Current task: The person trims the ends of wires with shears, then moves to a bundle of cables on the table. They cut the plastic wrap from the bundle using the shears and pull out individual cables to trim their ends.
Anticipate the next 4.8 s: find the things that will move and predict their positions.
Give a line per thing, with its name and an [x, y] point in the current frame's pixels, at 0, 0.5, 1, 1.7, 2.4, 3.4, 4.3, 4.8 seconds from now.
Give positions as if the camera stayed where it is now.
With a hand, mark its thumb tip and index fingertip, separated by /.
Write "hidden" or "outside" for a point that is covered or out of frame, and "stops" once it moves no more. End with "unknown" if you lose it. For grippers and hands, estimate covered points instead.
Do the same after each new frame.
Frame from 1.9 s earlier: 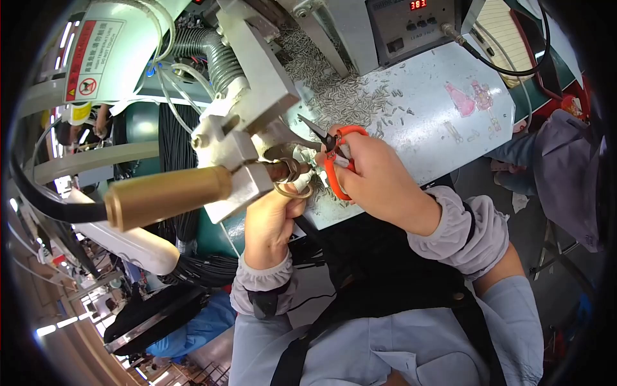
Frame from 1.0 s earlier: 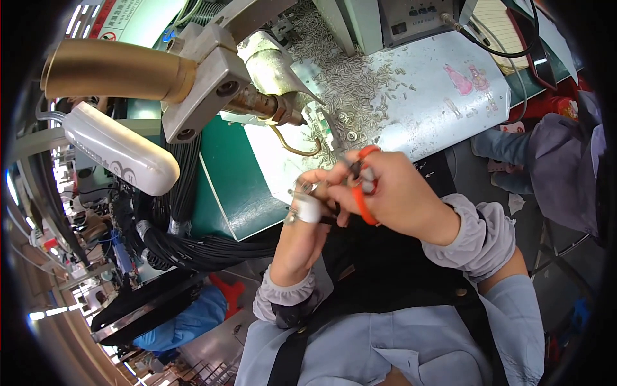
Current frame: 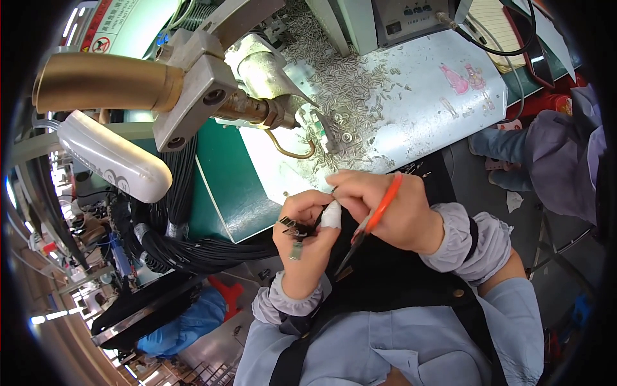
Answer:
orange-handled shears: [364, 228] [364, 209] [367, 140] [328, 130] [356, 189] [362, 194] [369, 194] [355, 212]
small bunch of black cables with connectors: [300, 232] [285, 228] [269, 159] [300, 198] [297, 212] [286, 216] [282, 226] [275, 226]
left hand: [337, 209]/[325, 197] [326, 210]/[313, 199] [303, 147]/[305, 141] [292, 151]/[298, 151] [329, 195]/[334, 187] [321, 204]/[315, 199] [325, 208]/[318, 198] [325, 207]/[317, 194]
right hand: [349, 199]/[347, 188] [349, 215]/[368, 202] [345, 149]/[356, 158] [328, 141]/[330, 124] [340, 174]/[347, 171] [334, 197]/[349, 217] [345, 200]/[343, 190] [343, 225]/[366, 215]

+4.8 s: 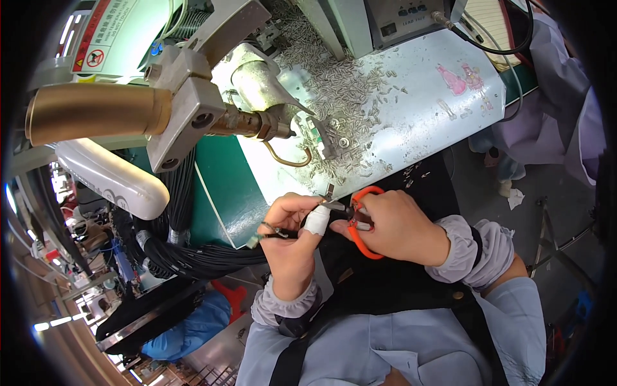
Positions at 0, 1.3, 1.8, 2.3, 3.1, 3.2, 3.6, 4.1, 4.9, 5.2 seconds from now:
orange-handled shears: [355, 216] [350, 132] [366, 185] [391, 214] [368, 216] [362, 214] [369, 153] [333, 126] [335, 238] [359, 218]
small bunch of black cables with connectors: [276, 233] [258, 172] [304, 208] [288, 235] [293, 243] [295, 244] [272, 176] [299, 199] [319, 205] [327, 207]
left hand: [324, 212]/[316, 200] [300, 165]/[303, 153] [333, 216]/[336, 195] [330, 217]/[322, 198] [329, 215]/[320, 202] [329, 213]/[322, 201] [300, 158]/[300, 149] [295, 155]/[300, 147] [332, 196]/[321, 180] [345, 207]/[331, 188]
right hand: [343, 229]/[366, 219] [333, 147]/[334, 140] [349, 196]/[343, 177] [355, 218]/[344, 201] [356, 225]/[381, 213] [354, 227]/[381, 217] [344, 161]/[362, 168] [327, 134]/[336, 133] [337, 203]/[333, 187] [347, 209]/[342, 193]

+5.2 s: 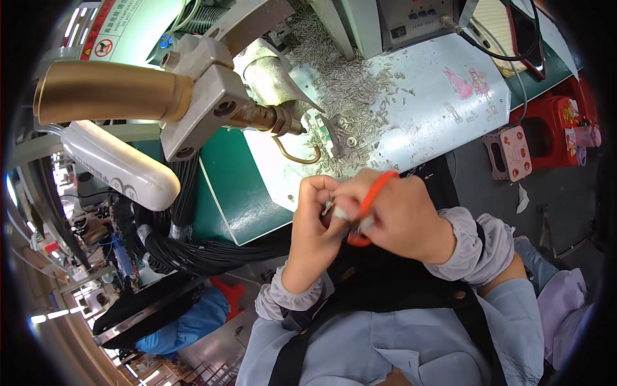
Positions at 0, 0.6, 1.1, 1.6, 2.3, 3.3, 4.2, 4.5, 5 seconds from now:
orange-handled shears: [362, 218] [363, 228] [373, 201] [357, 212] [339, 121] [443, 203] [166, 216] [153, 225] [135, 250]
small bunch of black cables with connectors: [330, 207] [327, 205] [335, 200] [330, 197] [299, 198] hidden hidden hidden hidden
large bundle of black cables: [195, 255] [195, 255] [195, 255] [195, 255] [195, 255] [195, 255] [178, 240] [171, 241] [144, 221]
clear plastic wrap band: hidden hidden hidden hidden hidden hidden [127, 225] [127, 225] [130, 209]
left hand: [348, 207]/[335, 187] [326, 211]/[322, 199] [334, 208]/[326, 194] [327, 211]/[320, 197] [296, 153]/[300, 142] [251, 212]/[241, 197] [195, 249]/[192, 249] [199, 253]/[186, 255] [264, 233]/[231, 218]
right hand: [350, 209]/[346, 193] [353, 205]/[348, 194] [350, 207]/[347, 193] [347, 219]/[372, 213] [327, 133]/[330, 139] [395, 193]/[407, 200] [158, 227]/[167, 218] [145, 228]/[155, 227] [100, 237]/[108, 230]

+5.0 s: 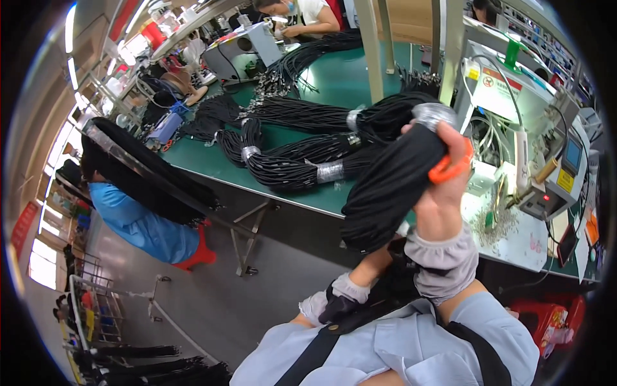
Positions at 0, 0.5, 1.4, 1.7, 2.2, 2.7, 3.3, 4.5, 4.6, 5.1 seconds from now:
orange-handled shears: [451, 164] [420, 284] [374, 168] [379, 181] [392, 166] [384, 185] [413, 173] [395, 239] [386, 236] [386, 230]
large bundle of black cables: [410, 150] [386, 240] [304, 179] [338, 175] [353, 170] [359, 203] [378, 203] [374, 203] stops
clear plastic wrap band: [354, 120] [386, 145] [355, 161] [361, 162] [344, 181] [340, 242] [362, 225] [359, 204] stops
left hand: [404, 239]/[394, 211] [198, 179]/[223, 168] [257, 127]/[257, 130] [338, 128]/[322, 126] [347, 191]/[340, 169] [364, 95]/[381, 116] [382, 101]/[377, 95] [349, 163]/[345, 152] [357, 191]/[352, 188] [353, 195]/[345, 198]
right hand: [441, 126]/[417, 123] [416, 298]/[388, 298] [367, 160]/[367, 162] [373, 170]/[365, 182] [387, 140]/[362, 155] [364, 178]/[356, 172] [407, 159]/[387, 160] [386, 245]/[405, 242] [381, 244]/[401, 239] [384, 235]/[402, 234]

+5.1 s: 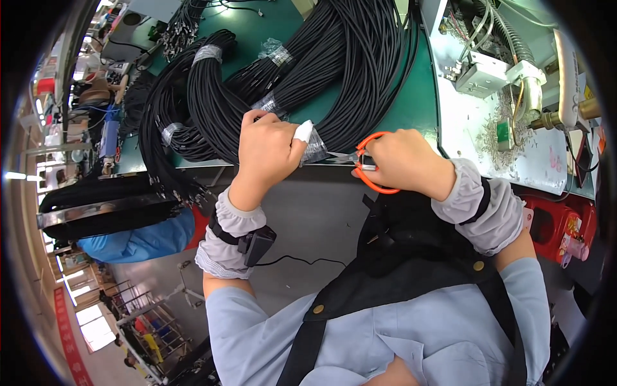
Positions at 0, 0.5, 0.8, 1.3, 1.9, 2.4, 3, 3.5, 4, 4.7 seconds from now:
orange-handled shears: [364, 160] [354, 164] [348, 169] [344, 170] [334, 173] [330, 177] [387, 216] [394, 207] [422, 167] [364, 100]
large bundle of black cables: [333, 133] [329, 140] [329, 142] [331, 141] [331, 143] [336, 145] [315, 154] stops
clear plastic wrap band: [312, 146] [311, 152] [311, 152] [312, 152] [312, 152] [314, 151] [274, 222] hidden hidden hidden
handful of black cables with metal connectors: hidden hidden hidden hidden hidden hidden hidden hidden [342, 80] [131, 199]
left hand: [303, 132]/[296, 137] [300, 144]/[299, 137] [295, 150]/[298, 138] [294, 150]/[299, 136] [280, 155]/[300, 132] [282, 157]/[311, 135] [241, 232]/[237, 223] [373, 122]/[359, 95] [336, 68]/[345, 69] [143, 173]/[136, 162]
right hand: [364, 169]/[388, 161] [352, 184]/[378, 164] [345, 189]/[373, 174] [339, 189]/[371, 175] [331, 194]/[364, 182] [324, 197]/[355, 186] [379, 241]/[403, 221] [387, 227]/[409, 214] [404, 165]/[410, 168] [352, 104]/[352, 96]

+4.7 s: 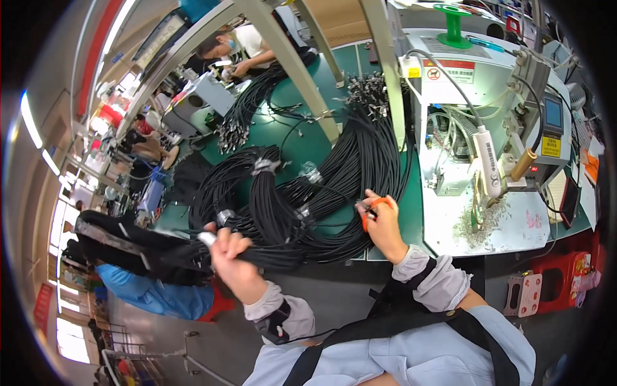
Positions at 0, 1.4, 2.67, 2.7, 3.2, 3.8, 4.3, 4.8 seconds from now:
orange-handled shears: [369, 211] [338, 287] [420, 276] [425, 277] [436, 281] [432, 292] [478, 311] [502, 263]
handful of black cables with metal connectors: [198, 251] [251, 262] [375, 253] [375, 252] [390, 253] [414, 242] [447, 292] [448, 276]
left hand: [212, 237]/[209, 228] [271, 266]/[272, 253] [401, 262]/[405, 255] [397, 261]/[401, 253] [410, 259]/[417, 251] [429, 262]/[434, 249] [464, 302]/[468, 285] [466, 282]/[468, 271]
right hand: [361, 214]/[361, 208] [322, 283]/[321, 279] [409, 276]/[406, 271] [412, 276]/[408, 269] [419, 276]/[412, 273] [424, 296]/[424, 296] [461, 324]/[462, 280] [487, 264]/[484, 249]

